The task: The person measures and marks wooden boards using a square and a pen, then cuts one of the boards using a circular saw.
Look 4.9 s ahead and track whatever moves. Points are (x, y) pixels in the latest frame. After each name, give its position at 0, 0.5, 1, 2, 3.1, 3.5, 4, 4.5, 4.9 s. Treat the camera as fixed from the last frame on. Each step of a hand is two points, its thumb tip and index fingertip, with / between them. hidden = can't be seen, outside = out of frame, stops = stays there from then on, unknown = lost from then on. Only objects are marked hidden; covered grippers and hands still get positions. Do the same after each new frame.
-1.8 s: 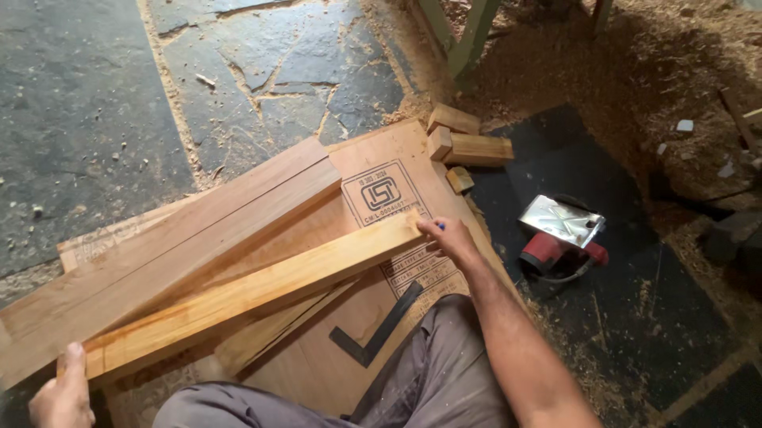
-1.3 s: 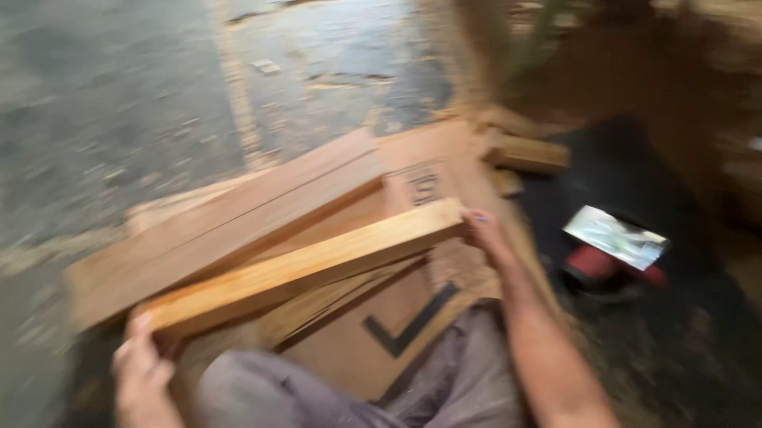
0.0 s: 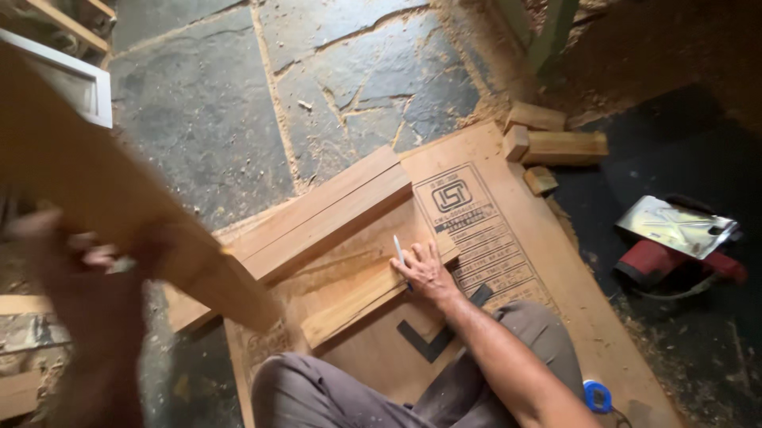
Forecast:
long pale yellow wooden board: (113, 196) (198, 271) (376, 260) (358, 267) stops
black metal try square: (438, 341) (438, 341) (438, 341) (395, 245) (395, 267) stops
blue and white pen: (401, 259) (467, 246) (545, 218) (544, 296) (428, 256) stops
shorter wooden batten: (375, 292) (326, 300) (326, 300) hidden hidden hidden hidden hidden hidden
left hand: (173, 238)/(115, 217) (208, 269)/(202, 270) (349, 281)/(369, 286) (372, 224)/(375, 223) (377, 251)/(370, 236) stops
right hand: (405, 279)/(389, 257) (457, 239)/(451, 232) (519, 217)/(528, 205) (535, 292)/(540, 278) (417, 258)/(418, 258) stops

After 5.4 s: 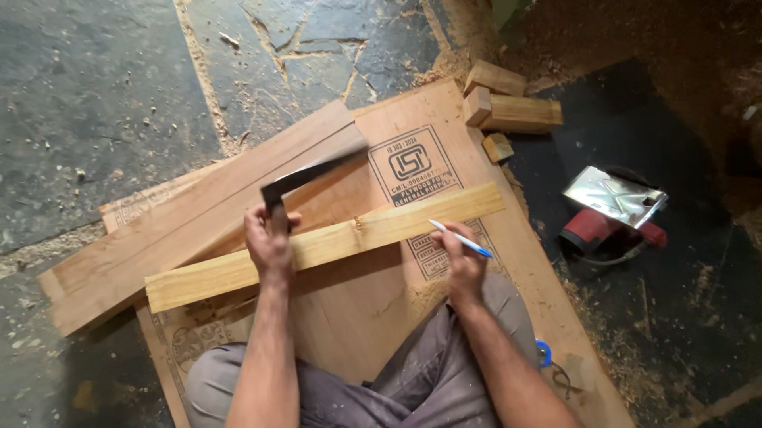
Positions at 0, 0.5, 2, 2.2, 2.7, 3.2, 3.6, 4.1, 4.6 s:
long pale yellow wooden board: (330, 244) (330, 244) (330, 244) (330, 244) (330, 244) (330, 244) (330, 244) (340, 234) (354, 216)
black metal try square: (298, 178) (349, 230) (359, 230) (361, 230) (363, 230) (361, 228) (321, 261) (342, 263) (241, 269)
blue and white pen: (461, 239) (444, 258) (400, 236) (401, 236) (391, 198) (411, 270) (363, 302) (390, 303) (299, 302)
left hand: (286, 208)/(277, 207) (353, 277)/(344, 255) (350, 273)/(347, 253) (352, 274)/(348, 253) (351, 274)/(350, 251) (352, 270)/(351, 252) (339, 298)/(337, 290) (131, 312)/(162, 294) (289, 312)/(272, 285)
right hand: (446, 233)/(443, 223) (434, 256)/(430, 246) (388, 241)/(389, 239) (388, 241)/(389, 239) (375, 210)/(377, 213) (392, 269)/(388, 260) (350, 310)/(348, 289) (374, 309)/(371, 290) (290, 310)/(281, 298)

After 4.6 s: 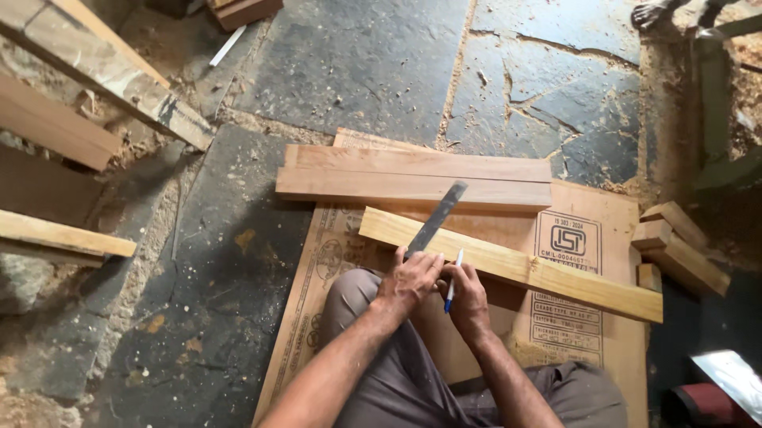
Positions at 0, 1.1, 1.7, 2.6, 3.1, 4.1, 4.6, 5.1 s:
long pale yellow wooden board: (506, 264) (506, 264) (506, 264) (506, 264) (506, 264) (502, 268) (557, 280) (586, 292)
black metal try square: (429, 228) (409, 196) (412, 202) (531, 373) (552, 422) outside outside hidden
blue and white pen: (454, 281) (394, 212) (395, 202) outside outside outside hidden hidden
red circular saw: (718, 392) (718, 392) (718, 392) (718, 392) (718, 392) (718, 392) (718, 392) outside
left hand: (438, 283)/(442, 255) (419, 261)/(423, 255) (422, 258)/(423, 258) (542, 366)/(564, 366) (558, 361)/(559, 357) (476, 281)/(505, 239) (514, 293)/(535, 252) (532, 275)/(568, 260)
right hand: (441, 282)/(443, 268) (384, 224)/(387, 224) (395, 203)/(396, 202) (577, 424)/(592, 400) outside outside outside outside

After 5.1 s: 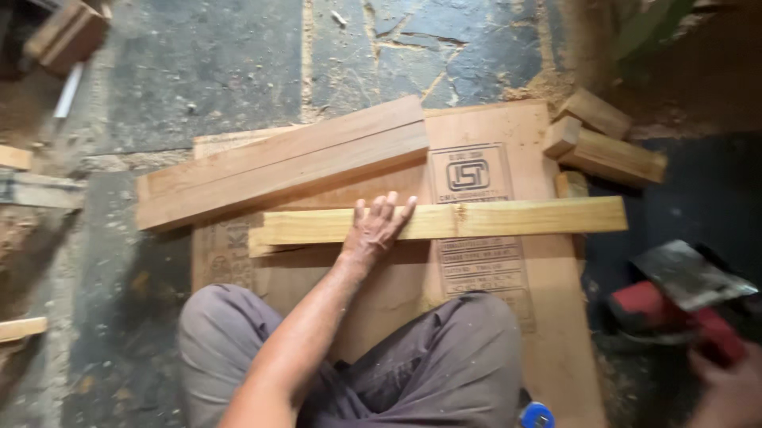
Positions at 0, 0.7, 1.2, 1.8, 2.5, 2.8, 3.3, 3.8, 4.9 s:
long pale yellow wooden board: (441, 221) (419, 219) (416, 217) (399, 216) (409, 218) (409, 219) (416, 216) stops
red circular saw: (681, 297) (677, 287) (612, 233) (498, 250) (489, 265) (490, 264) (482, 256) (485, 254) (482, 246)
left hand: (386, 223)/(408, 197) (386, 224)/(408, 197) (381, 221)/(405, 194) (381, 222)/(392, 195) (386, 218)/(397, 194) (388, 218)/(395, 197) (391, 217)/(400, 195) stops
right hand: (696, 282)/(670, 276) (753, 268)/(742, 274) (666, 211)/(684, 190) (535, 240)/(557, 209) (520, 265)/(528, 232) (520, 261)/(532, 229) (514, 257)/(519, 226) (520, 254)/(525, 223) (512, 244)/(517, 216)

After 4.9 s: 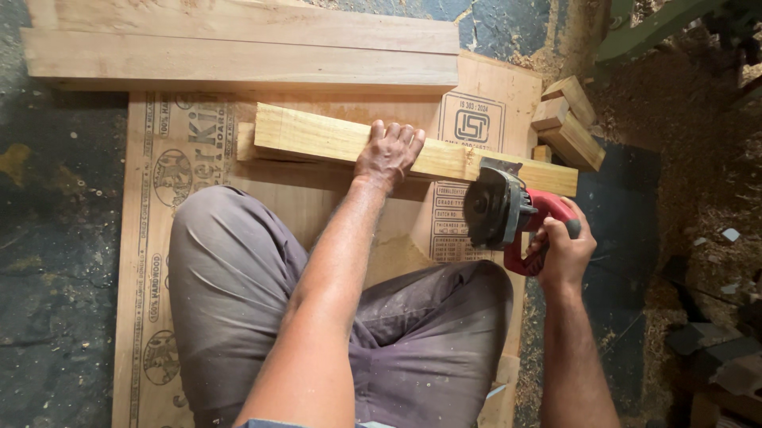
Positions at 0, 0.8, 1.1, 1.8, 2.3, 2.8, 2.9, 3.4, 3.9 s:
long pale yellow wooden board: (418, 155) (415, 154) (412, 153) (409, 151) (416, 145) (423, 126) (420, 134) (414, 131) (416, 138)
red circular saw: (514, 213) (511, 191) (513, 179) (546, 139) (610, 228) (612, 231) (608, 236) (593, 233) (518, 216)
left hand: (400, 151)/(418, 128) (401, 147)/(414, 127) (399, 147)/(412, 127) (393, 144)/(406, 124) (405, 176)/(406, 130) (406, 151)/(418, 103) (405, 150)/(418, 104) (419, 148)/(404, 115) (394, 157)/(415, 100)
right hand: (549, 220)/(553, 196) (549, 198)/(559, 173) (549, 186)/(558, 161) (596, 135)/(605, 115) (662, 253)/(675, 235) (662, 258)/(674, 242) (660, 258)/(672, 240) (645, 252)/(655, 232) (552, 219)/(563, 195)

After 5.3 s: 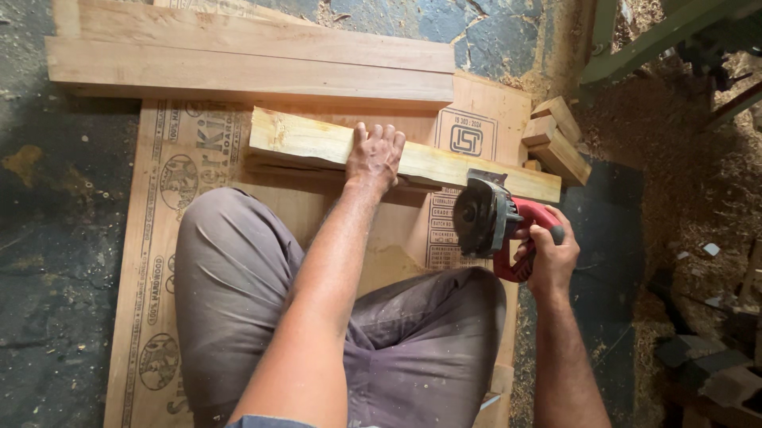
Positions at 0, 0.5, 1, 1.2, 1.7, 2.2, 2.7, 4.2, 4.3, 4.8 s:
long pale yellow wooden board: (405, 159) (406, 158) (405, 158) (405, 158) (404, 160) (396, 159) (387, 159) (383, 144) (384, 141) (392, 142)
red circular saw: (500, 222) (500, 220) (499, 217) (499, 217) (496, 210) (493, 194) (528, 196) (533, 306) stops
left hand: (387, 173)/(390, 135) (388, 172)/(392, 133) (385, 171)/(391, 132) (387, 172)/(391, 132) (385, 176)/(390, 135) (384, 181)/(385, 136) (374, 178)/(380, 135) (345, 156)/(373, 113) (345, 153)/(375, 114) (355, 156)/(382, 112)
right hand: (536, 228)/(540, 205) (537, 225)/(541, 203) (535, 223)/(542, 201) (535, 222)/(544, 200) (533, 216)/(543, 194) (528, 196)/(538, 175) (571, 197)/(577, 184) (550, 345)/(545, 342) (538, 313)/(536, 311) (480, 167)/(481, 142)

